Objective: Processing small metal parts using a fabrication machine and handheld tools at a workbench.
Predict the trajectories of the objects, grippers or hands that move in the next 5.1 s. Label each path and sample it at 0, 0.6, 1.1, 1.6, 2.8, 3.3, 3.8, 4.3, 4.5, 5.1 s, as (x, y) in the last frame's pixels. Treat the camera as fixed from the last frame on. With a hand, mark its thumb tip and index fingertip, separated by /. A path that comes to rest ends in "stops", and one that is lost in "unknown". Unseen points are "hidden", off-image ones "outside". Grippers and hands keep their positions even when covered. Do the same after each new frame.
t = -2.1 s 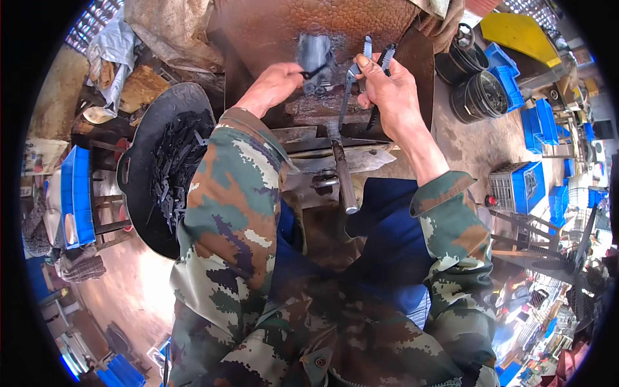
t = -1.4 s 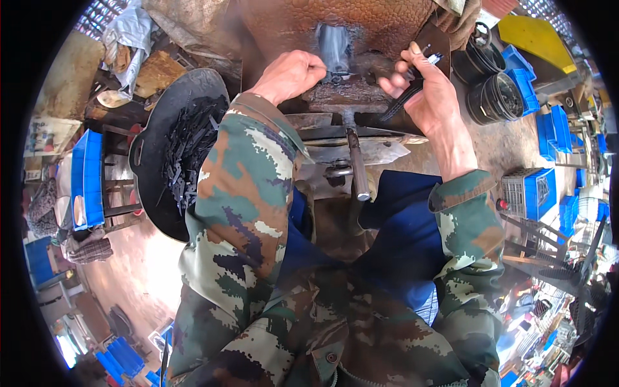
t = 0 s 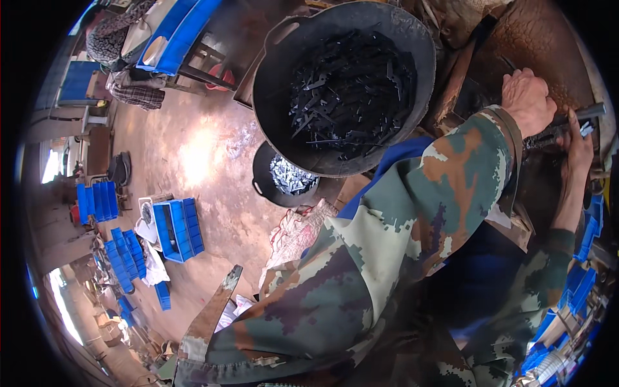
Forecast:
hinged metal clamp jig with lever handle: (549, 135) (532, 128) (524, 122) (524, 117) (524, 117) (524, 118) (524, 117) (532, 124) (526, 121) (524, 114)
stack of flat steel plier blanks: (583, 132) (584, 122) (580, 120) (579, 117) (579, 115) (579, 116) (579, 115) (578, 114) (579, 113) hidden
small bunch of dark steel plier blanks: hidden hidden hidden (317, 71) (316, 99) (322, 95) (329, 98) (351, 104) (363, 112) (607, 175)
left hand: (548, 105)/(544, 100) (516, 67)/(512, 67) (316, 68)/(316, 54) (313, 78)/(313, 66) (318, 100)/(320, 92) (315, 118)/(322, 106) (318, 118)/(322, 117) (332, 116)/(333, 130) (361, 129)/(358, 143) (596, 185)/(589, 176)
right hand: (569, 116)/(567, 112) (571, 108)/(571, 108) (567, 103)/(568, 102) (567, 101)/(565, 100) (566, 99)/(563, 97) (567, 101)/(564, 96) (565, 98)/(562, 98) (566, 97)/(561, 97) (565, 98)/(562, 97) (568, 103)/(566, 101)

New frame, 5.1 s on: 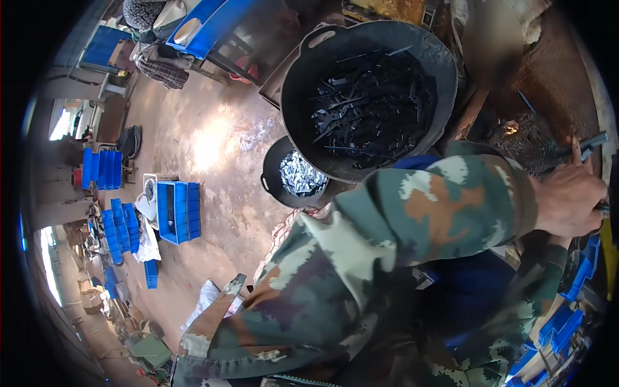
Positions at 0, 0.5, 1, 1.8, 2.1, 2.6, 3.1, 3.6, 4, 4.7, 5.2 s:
hinged metal clamp jig with lever handle: (532, 147) (536, 133) (535, 139) (535, 139) (535, 140) (532, 140) (529, 138) (550, 183) (521, 195) stops
stack of flat steel plier blanks: hidden hidden hidden hidden hidden hidden (592, 163) (582, 189) (501, 232) (565, 212) (561, 209)
flat steel plier blank: hidden hidden hidden hidden hidden hidden hidden hidden hidden (527, 175) (549, 180)
small bunch of dark steel plier blanks: (602, 207) (587, 167) (588, 163) (587, 159) (588, 159) (583, 156) (586, 158) (582, 144) (549, 139) (540, 145) (558, 160)
left hand: (590, 216)/(585, 207) (572, 173)/(571, 167) (580, 171)/(575, 165) (578, 169)/(575, 165) (576, 169)/(574, 166) (571, 162)/(570, 156) (576, 164)/(574, 157) (575, 153)/(568, 149) (545, 152)/(539, 143) (533, 153)/(526, 151) (553, 164)/(547, 170)
right hand: (575, 141)/(573, 139) (579, 147)/(579, 143) (573, 148)/(569, 147) (574, 153)/(568, 151) (579, 154)/(572, 151) (575, 165)/(576, 157) (574, 153)/(575, 145) (568, 174)/(569, 167) (505, 240)/(507, 220) (561, 200)/(557, 195) (564, 187)/(562, 183)

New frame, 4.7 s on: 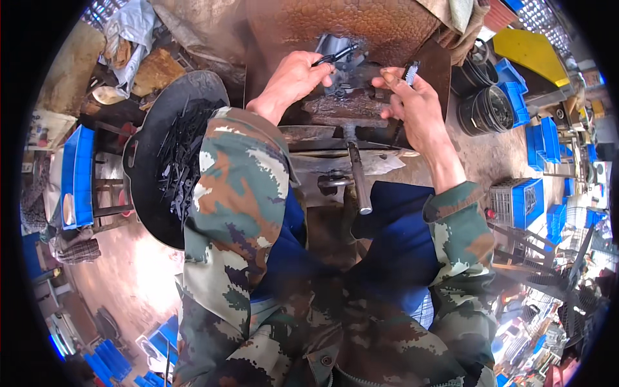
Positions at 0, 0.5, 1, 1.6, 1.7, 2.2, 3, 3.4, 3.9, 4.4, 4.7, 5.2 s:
hinged metal clamp jig with lever handle: (348, 114) (348, 114) (348, 114) (348, 114) (348, 114) (330, 119) (365, 63) (361, 61) (341, 66) stops
stack of flat steel plier blanks: (408, 77) (399, 80) (408, 83) (412, 107) (416, 113) (357, 169) (402, 14) (403, 12) (394, 9) stops
flat steel plier blank: (346, 91) (370, 71) (373, 88) (419, 86) (411, 93) hidden hidden hidden hidden hidden hidden hidden
small bunch of dark steel plier blanks: (334, 56) (350, 50) (334, 76) (320, 61) (316, 63) (292, 48) (326, 19) (289, 17) (163, 172) (168, 179) (154, 197) (157, 206)
left hand: (331, 70)/(327, 74) (347, 59)/(351, 69) (322, 83)/(324, 84) (311, 71)/(308, 72) (311, 70)/(308, 67) (288, 65)/(283, 65) (319, 35)/(313, 32) (288, 36)/(285, 37) (169, 174)/(161, 170) (171, 181)/(164, 176) (159, 199)/(151, 194) (155, 211)/(160, 206)
right hand: (390, 74)/(386, 74) (378, 63)/(376, 61) (391, 71)/(386, 76) (411, 76)/(404, 83) (401, 92)/(400, 98) (361, 169)/(337, 156) (371, 12)/(367, 14) (376, 8)/(374, 12) (364, 6)/(363, 8) stops

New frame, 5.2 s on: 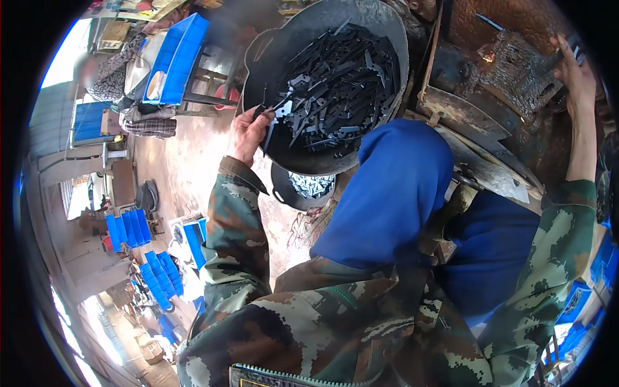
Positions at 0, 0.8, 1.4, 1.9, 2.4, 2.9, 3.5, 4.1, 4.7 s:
small bunch of dark steel plier blanks: (271, 111) (292, 98) (273, 100) (306, 97) (274, 87) (301, 86) (272, 90) (273, 91) (327, 120)
left hand: (267, 115)/(274, 113) (297, 107)/(292, 96) (277, 109)/(282, 104) (312, 105)/(303, 97) (281, 98)/(281, 99) (303, 92)/(295, 85) (282, 97)/(275, 90) (281, 97)/(292, 94) (328, 130)/(329, 120)

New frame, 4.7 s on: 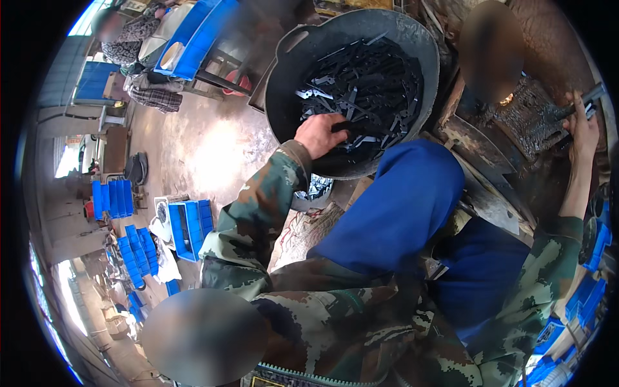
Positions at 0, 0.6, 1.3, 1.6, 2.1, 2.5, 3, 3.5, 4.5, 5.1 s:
hinged metal clamp jig with lever handle: (532, 116) (527, 120) (530, 115) (538, 121) (532, 117) (527, 115) (548, 128) (536, 152) (521, 165) (521, 165)
stack of flat steel plier blanks: (588, 110) (583, 108) (574, 107) (574, 111) (575, 114) (571, 108) (580, 114) (581, 171) (562, 178) (566, 184)
small bunch of dark steel plier blanks: (345, 126) (349, 122) (533, 80) (563, 62) (534, 46) (529, 54) (561, 78) (555, 80) (544, 112) (529, 104)
flat steel plier blank: hidden hidden hidden hidden hidden hidden hidden hidden (553, 138) (552, 157)
left hand: (345, 136)/(347, 126) (345, 134)/(356, 126) (527, 91)/(534, 94) (560, 73)/(566, 72) (538, 63)/(541, 66) (527, 69)/(532, 61) (553, 86)/(548, 76) (548, 91)/(539, 92) (540, 128)/(535, 131) (520, 110)/(519, 116)
right hand: (573, 95)/(569, 93) (572, 93)/(568, 91) (567, 89)/(565, 90) (567, 87)/(564, 91) (567, 87)/(565, 89) (564, 87)/(563, 88) (570, 92)/(565, 94) (555, 150)/(557, 142) (566, 158)/(562, 152) (569, 161)/(565, 159)

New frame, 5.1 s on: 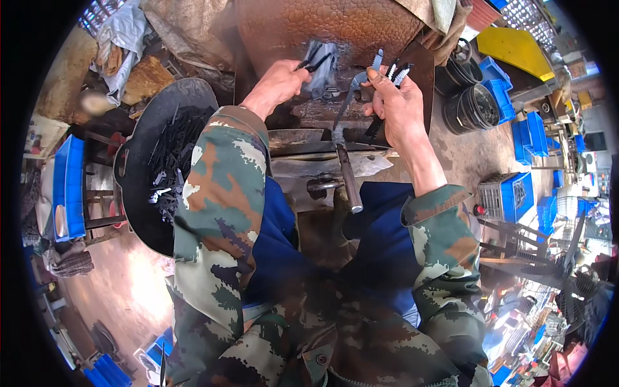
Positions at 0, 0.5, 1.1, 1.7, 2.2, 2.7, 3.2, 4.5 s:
hinged metal clamp jig with lever handle: (331, 118) (331, 118) (331, 118) (338, 96) (350, 67) (330, 73) stops
stack of flat steel plier blanks: (389, 92) (392, 106) (395, 131) (379, 139) (381, 21) (393, 46) (456, 52) (457, 297)
small bunch of dark steel plier blanks: (314, 61) (321, 88) (295, 58) (274, 39) (300, 14) (326, 20) (419, 51) (449, 186)
flat steel plier blank: (355, 85) (367, 96) (387, 118) hidden hidden hidden hidden hidden
left hand: (307, 73)/(314, 78) (310, 90)/(314, 86) (285, 72)/(281, 78) (278, 51)/(283, 59) (303, 31)/(314, 36) (328, 32)/(335, 39) (389, 46)/(402, 46) (441, 190)/(436, 194)
right hand: (374, 71)/(372, 73) (386, 77)/(380, 80) (372, 127)/(371, 125) (352, 138)/(351, 120) (352, 13)/(353, 16) (383, 8)/(385, 11) (434, 57)/(429, 59) (458, 305)/(459, 303)

